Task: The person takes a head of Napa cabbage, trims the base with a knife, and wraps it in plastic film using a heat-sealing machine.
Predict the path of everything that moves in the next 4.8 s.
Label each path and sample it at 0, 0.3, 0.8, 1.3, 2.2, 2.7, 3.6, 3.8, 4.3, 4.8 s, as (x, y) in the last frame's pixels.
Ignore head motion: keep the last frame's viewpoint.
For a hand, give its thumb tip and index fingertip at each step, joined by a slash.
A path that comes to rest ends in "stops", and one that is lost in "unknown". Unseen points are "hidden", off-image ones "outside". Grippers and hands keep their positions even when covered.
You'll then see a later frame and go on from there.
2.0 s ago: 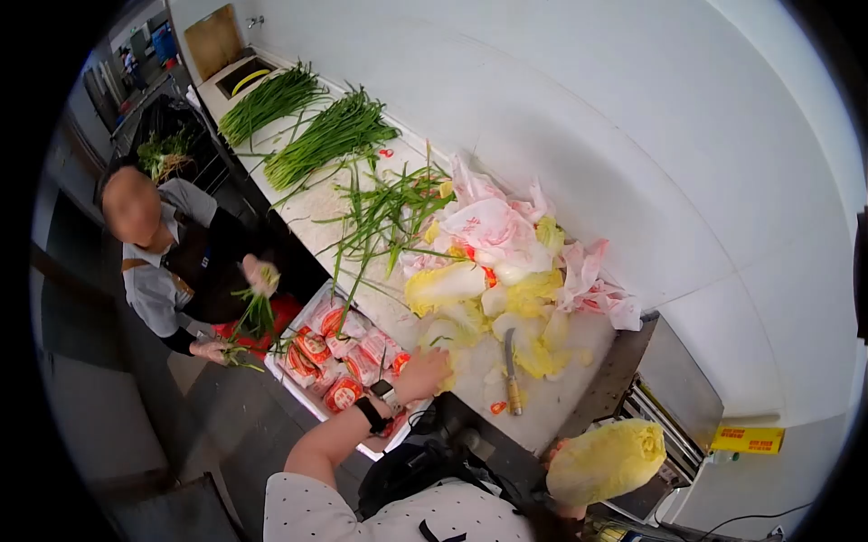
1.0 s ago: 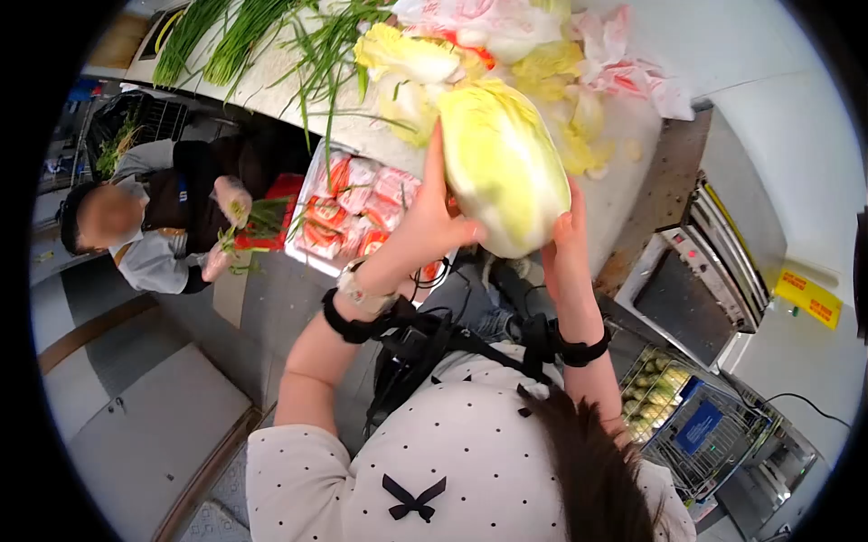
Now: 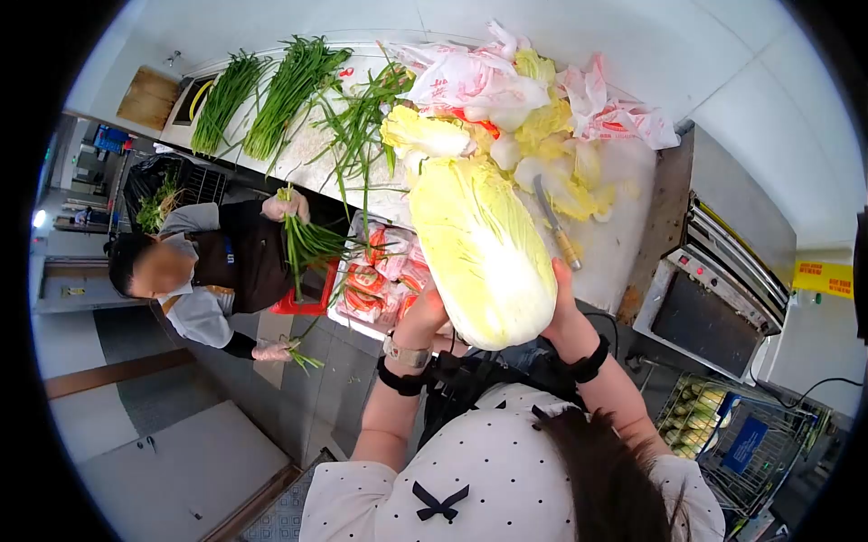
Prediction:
head of Napa cabbage: (481, 252) (461, 246) (466, 259) (461, 263) (380, 212) (318, 256) (456, 246) (457, 260) (466, 307) (428, 253)
pale yellow-green cabbage leaf: hidden hidden hidden hidden (524, 319) (543, 220) (542, 145) stops
left hand: (449, 293)/(457, 250) (437, 278)/(453, 233) (438, 306)/(449, 234) (435, 295)/(441, 226) (333, 232)/(363, 189) (277, 289)/(299, 245) (398, 270)/(432, 234) (410, 294)/(446, 252) unknown
right hand: (549, 254)/(497, 246) (530, 272)/(535, 230) (508, 276)/(519, 231) (500, 240)/(481, 224) (594, 345)/(596, 353) (567, 215)/(566, 208) (487, 307)/(507, 214) (500, 310)/(511, 227) (502, 264)/(474, 232) (603, 294)/(606, 294)

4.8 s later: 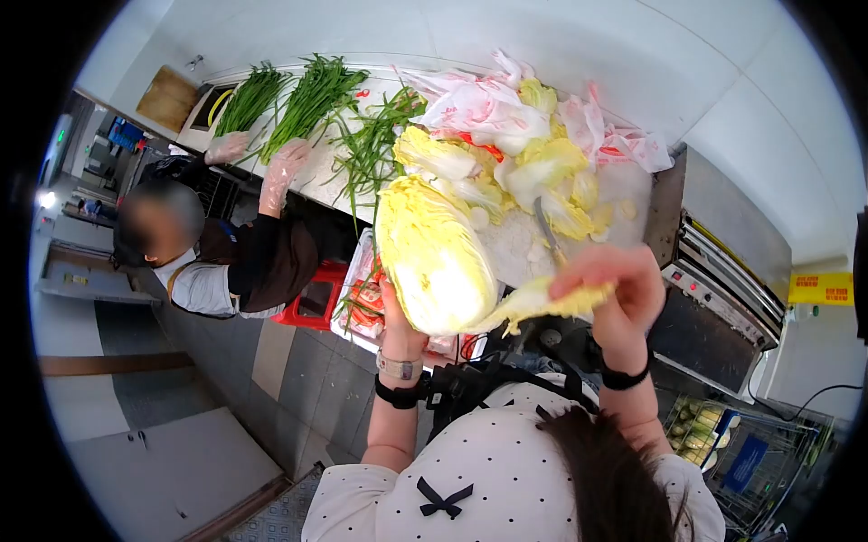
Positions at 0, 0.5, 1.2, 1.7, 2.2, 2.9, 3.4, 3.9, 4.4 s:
head of Napa cabbage: (433, 256) (395, 244) (327, 275) (391, 260) (455, 255) (440, 257) (457, 260) (479, 258) (483, 263)
yellow cabbage leaf: (542, 301) (500, 311) (514, 311) (528, 95) (540, 101) stops
left hand: (373, 277)/(416, 239) (348, 264)/(386, 227) (302, 295)/(325, 265) (360, 282)/(381, 260) (401, 270)/(422, 242) (396, 274)/(434, 240) (422, 270)/(442, 244) (436, 264)/(445, 239) (439, 278)/(458, 240)
right hand: (585, 281)/(585, 275) (566, 343)/(563, 352) (526, 298)/(523, 286) (527, 196)/(537, 163) (485, 302)/(490, 235) (486, 287)/(493, 246) (500, 276)/(508, 266) (499, 275)/(495, 249) (505, 296)/(497, 268)

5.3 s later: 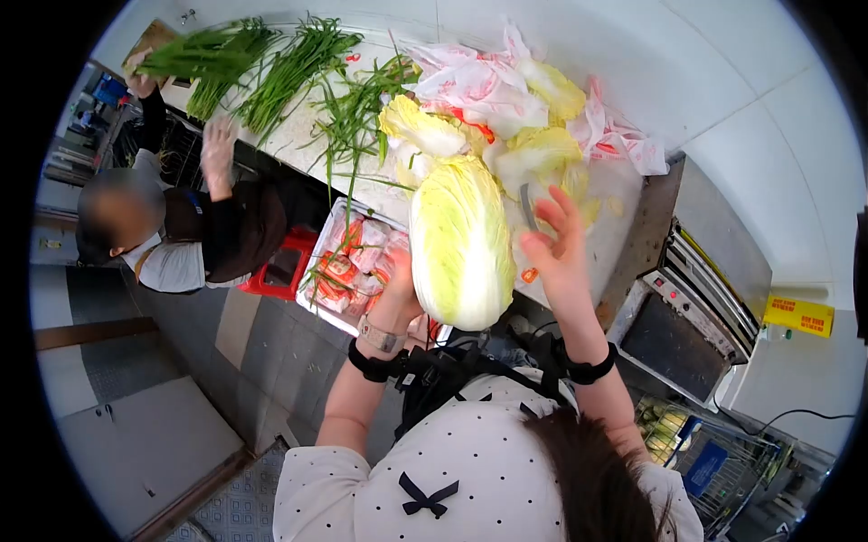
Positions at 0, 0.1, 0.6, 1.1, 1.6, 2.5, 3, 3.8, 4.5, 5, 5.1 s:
head of Napa cabbage: (461, 244) (463, 246) (475, 268) (427, 227) (361, 220) (411, 282) (383, 253) (359, 235) (329, 273) (407, 242) (410, 239)
greenish cabbage leaf with white rib: hidden hidden hidden (530, 341) (548, 357) (448, 145) stops
broad frilly cabbage leaf: hidden hidden hidden hidden hidden hidden (464, 389) (473, 407) (433, 107) stops
left hand: (403, 235)/(457, 221) (410, 244)/(456, 227) (448, 283)/(457, 235) (375, 232)/(415, 204) (320, 233)/(364, 202) (345, 264)/(420, 236) (360, 256)/(410, 229) (327, 250)/(356, 213) (331, 265)/(381, 229) (341, 255)/(378, 219) (340, 273)/(380, 216)
right hand: (522, 234)/(546, 191) (520, 224)/(545, 175) (508, 230)/(512, 199) (570, 403)/(598, 403) (565, 344)/(577, 337) (437, 229)/(436, 212) (505, 435)/(512, 432) (502, 453)/(515, 449) (498, 224)/(515, 140) (417, 340)/(466, 238) (424, 327)/(477, 240)

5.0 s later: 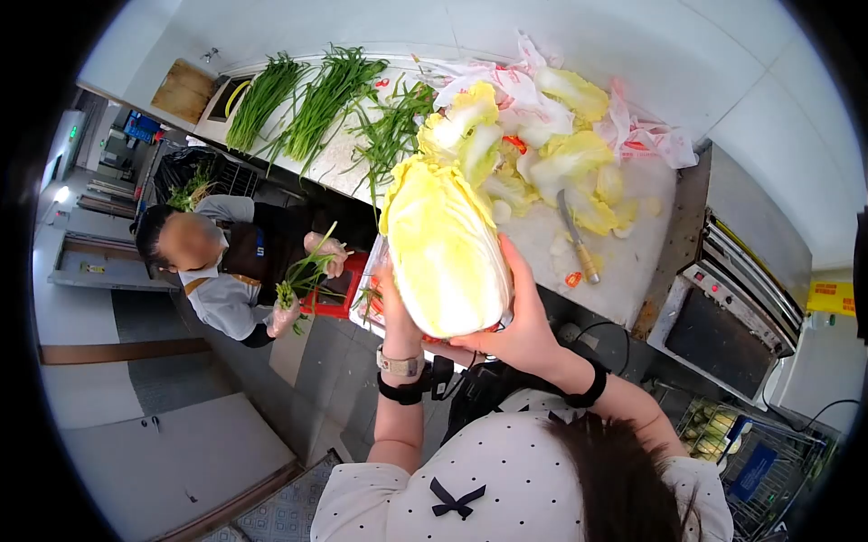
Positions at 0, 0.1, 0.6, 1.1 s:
head of Napa cabbage: (445, 247) (447, 243) (466, 251) (464, 256)
left hand: (384, 261)/(418, 229) (384, 276)/(420, 225) (424, 279)/(455, 242) (449, 298)/(449, 237)
right hand: (457, 337)/(499, 238) (465, 326)/(508, 239) (536, 302)/(547, 253) (504, 302)/(498, 270)

